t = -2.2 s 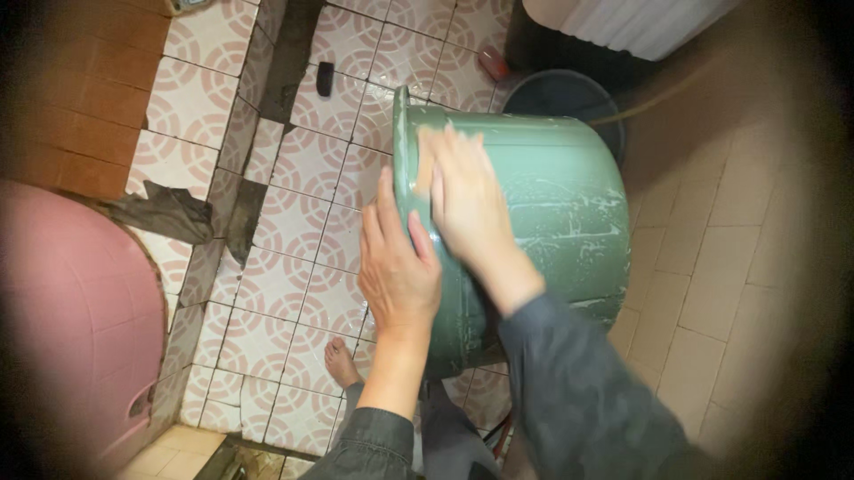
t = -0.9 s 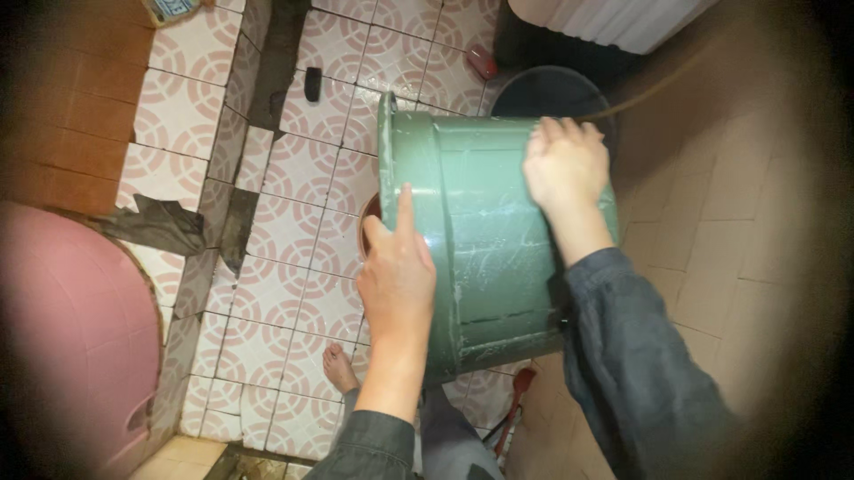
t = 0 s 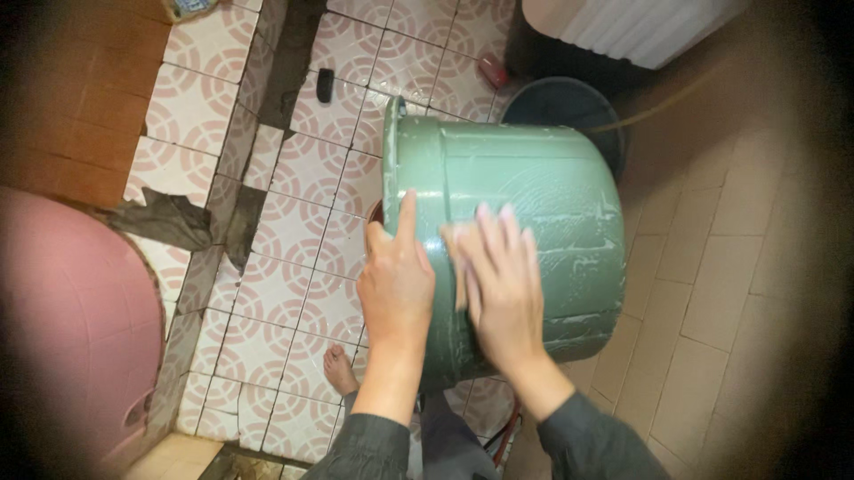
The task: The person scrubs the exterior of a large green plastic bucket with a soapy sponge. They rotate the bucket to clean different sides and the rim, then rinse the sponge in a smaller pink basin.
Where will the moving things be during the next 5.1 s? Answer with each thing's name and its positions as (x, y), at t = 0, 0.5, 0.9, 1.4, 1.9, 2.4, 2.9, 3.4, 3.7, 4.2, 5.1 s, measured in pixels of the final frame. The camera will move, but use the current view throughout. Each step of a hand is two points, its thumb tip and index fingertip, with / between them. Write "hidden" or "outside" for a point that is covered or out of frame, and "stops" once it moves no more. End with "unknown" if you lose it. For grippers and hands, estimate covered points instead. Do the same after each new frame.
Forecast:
soapy orange sponge: (462, 245) (452, 242) (450, 138) (471, 169) (479, 230) (465, 237) (506, 285) (539, 250) (478, 239) (461, 165) (442, 224)
left hand: (414, 240)/(404, 187) (407, 243)/(399, 192) (409, 236)/(405, 187) (411, 242)/(407, 190) (407, 248)/(405, 195) (406, 241)/(409, 186) (406, 243)/(410, 189) (413, 237)/(420, 182) (445, 240)/(444, 196) (410, 247)/(415, 193) (422, 317)/(412, 274)
right hand: (468, 264)/(464, 229) (461, 269)/(454, 229) (450, 149)/(439, 117) (465, 197)/(465, 153) (470, 269)/(496, 220) (463, 284)/(473, 230) (502, 316)/(512, 272) (527, 283)/(541, 241) (471, 280)/(484, 235) (455, 204)/(450, 155) (458, 270)/(440, 226)

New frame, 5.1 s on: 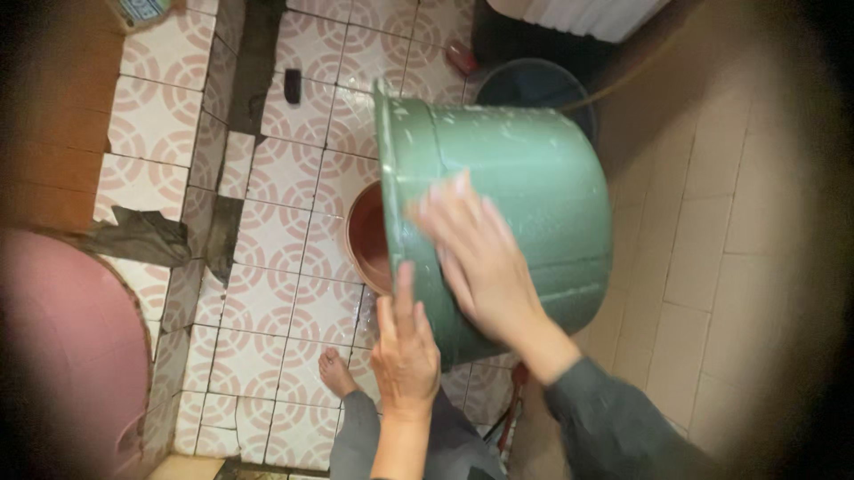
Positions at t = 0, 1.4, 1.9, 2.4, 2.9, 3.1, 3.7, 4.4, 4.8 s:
large green plastic bucket: (494, 224) (506, 203) (496, 203) (472, 218) (475, 212) (473, 208) (470, 216) (477, 217) (480, 218)
soapy orange sponge: (430, 208) (438, 212) (433, 261) (413, 239) (403, 197) (394, 141) (390, 207) (406, 173) (408, 184)
left hand: (420, 303)/(405, 261) (420, 278)/(395, 243) (403, 161)/(388, 173) (376, 186)/(370, 184) (380, 193)/(372, 181) (381, 199)/(375, 185) (378, 205)/(373, 186) (379, 210)/(380, 192) (386, 215)/(383, 198)
right hand: (449, 252)/(427, 210) (434, 254)/(422, 229) (443, 288)/(419, 270) (423, 274)/(403, 256) (412, 232)/(391, 206) (398, 174)/(384, 150) (398, 231)/(381, 213) (393, 182)/(402, 148) (400, 190)/(399, 179)

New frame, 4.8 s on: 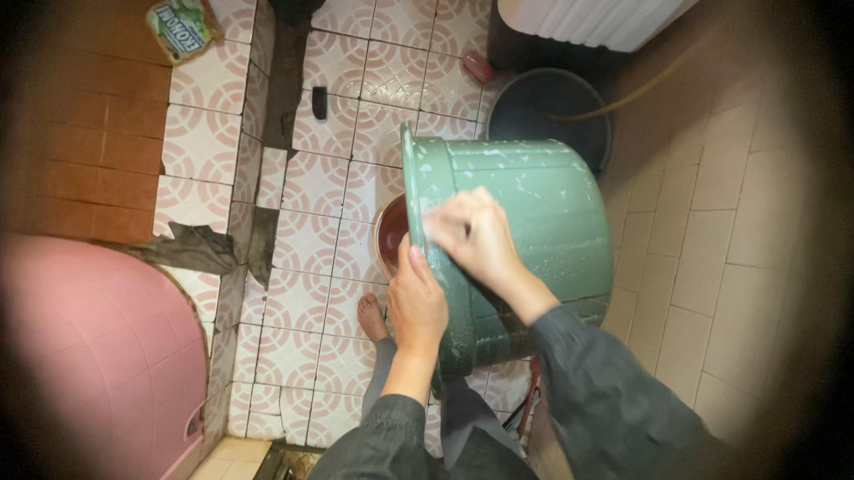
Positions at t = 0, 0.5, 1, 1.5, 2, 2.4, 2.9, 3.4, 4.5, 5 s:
soapy orange sponge: (438, 221) (435, 213) (436, 196) (467, 214) (436, 208) (441, 200) (441, 318) (438, 291) (451, 339) (503, 241)
left hand: (417, 253)/(414, 233) (416, 256)/(412, 234) (421, 254)/(418, 234) (418, 254)/(418, 233) (420, 251)/(419, 228) (420, 252)/(415, 232) (407, 227)/(399, 225) (414, 227)/(408, 227) (423, 230)/(420, 224) (432, 233)/(424, 234)
right hand: (430, 228)/(429, 217) (431, 220)/(430, 203) (442, 209)/(443, 190) (478, 224)/(480, 203) (437, 217)/(432, 211) (439, 214)/(434, 205) (457, 330)/(448, 312) (445, 301)/(447, 298) (450, 346)/(436, 328) (517, 259)/(526, 241)

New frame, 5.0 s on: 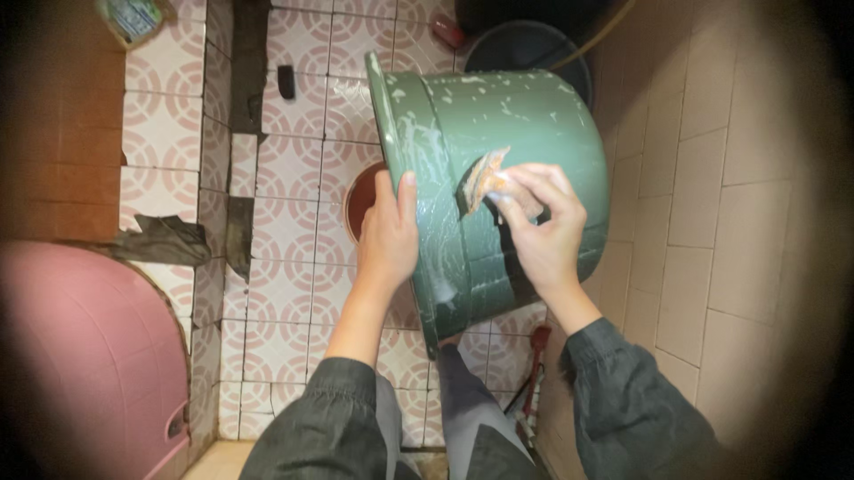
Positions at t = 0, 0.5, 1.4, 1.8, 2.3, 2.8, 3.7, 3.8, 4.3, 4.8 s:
large green plastic bucket: (488, 197) (480, 193) (452, 195) (458, 203) (460, 199) (465, 193) (469, 193) (470, 194) (468, 188) (474, 186)
soapy orange sponge: (484, 179) (434, 115) (485, 87) (516, 172) (545, 149) (536, 135) (428, 158) (413, 104) (402, 141) (436, 204)
left hand: (407, 178)/(401, 184) (394, 189)/(385, 181) (353, 181)/(343, 170) (363, 177)/(348, 168) (365, 183)/(349, 172) (389, 203)/(376, 143) (403, 204)/(381, 158) (409, 205)/(384, 159) (399, 212)/(380, 159) (399, 215)/(380, 161)
right hand: (501, 198)/(508, 176) (440, 131)/(456, 80) (493, 117)/(474, 76) (520, 198)/(511, 157) (532, 171)/(534, 130) (522, 165)/(533, 116) (429, 191)/(412, 148) (414, 120)/(403, 97) (421, 173)/(397, 131) (438, 235)/(430, 183)

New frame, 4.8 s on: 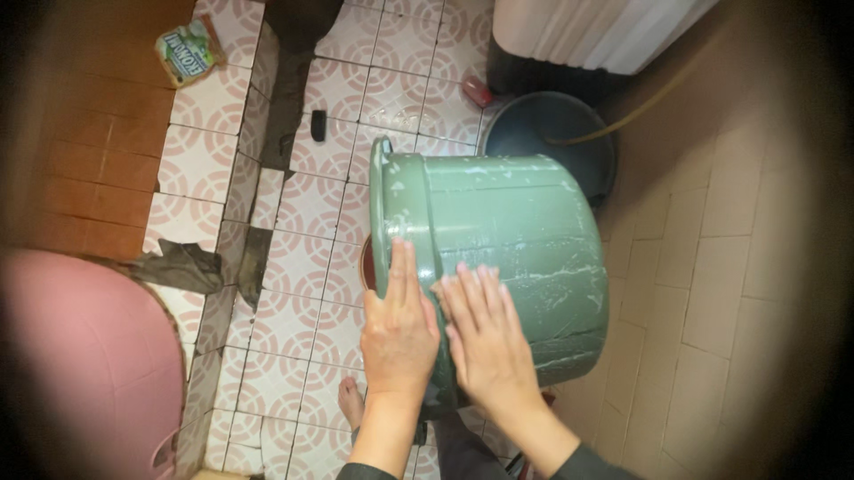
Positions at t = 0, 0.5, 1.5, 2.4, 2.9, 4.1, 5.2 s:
large green plastic bucket: (488, 277) (479, 287) (484, 280) (485, 288) (478, 296) (484, 300) (497, 301)
soapy orange sponge: (451, 293) (457, 236) hidden (519, 272) (519, 223) (563, 260) hidden
left hand: (414, 297)/(402, 246) (413, 299)/(403, 249) (417, 301)/(405, 247) (418, 304)/(409, 249) (409, 311)/(399, 255) (412, 313)/(406, 256) (415, 359)/(432, 296)
right hand: (451, 323)/(448, 274) (454, 264)/(453, 222) (481, 170)/(487, 156) (517, 292)/(528, 248) (514, 248)/(515, 213) (559, 281)/(557, 244) (462, 224)/(468, 196)

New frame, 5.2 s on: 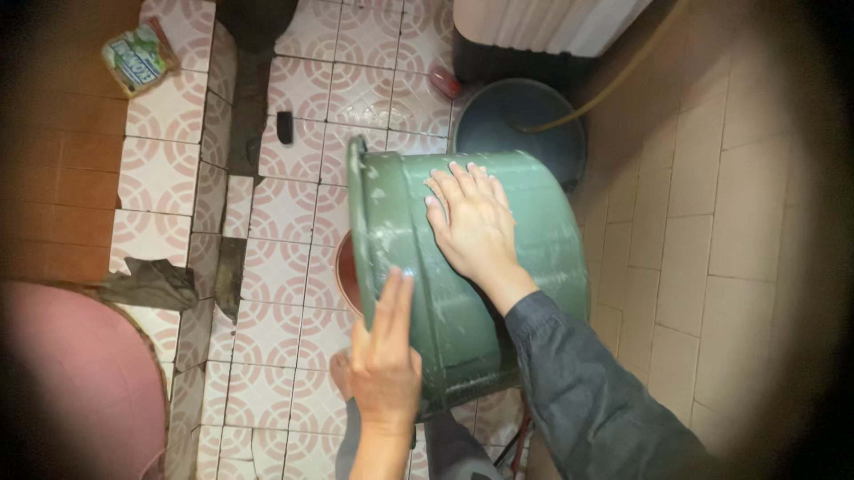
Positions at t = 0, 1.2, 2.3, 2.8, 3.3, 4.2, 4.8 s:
large green plastic bucket: (470, 275) (487, 255) (483, 258) (483, 262) (488, 265) (492, 265) (484, 260)
soapy orange sponge: hidden (425, 266) (407, 223) (411, 247) (418, 295) (435, 212) (461, 158)
left hand: (392, 339)/(403, 275) (413, 302)/(386, 278) (403, 313)/(379, 287) (406, 318)/(385, 291) (412, 316)/(391, 288) (418, 326)/(398, 298) (407, 323)/(388, 294)
right hand: (431, 201)/(436, 172) (442, 315)/(419, 290) (425, 229)/(410, 217) (416, 256)/(412, 248) (430, 308)/(410, 288) (436, 225)/(431, 191) (463, 162)/(448, 151)

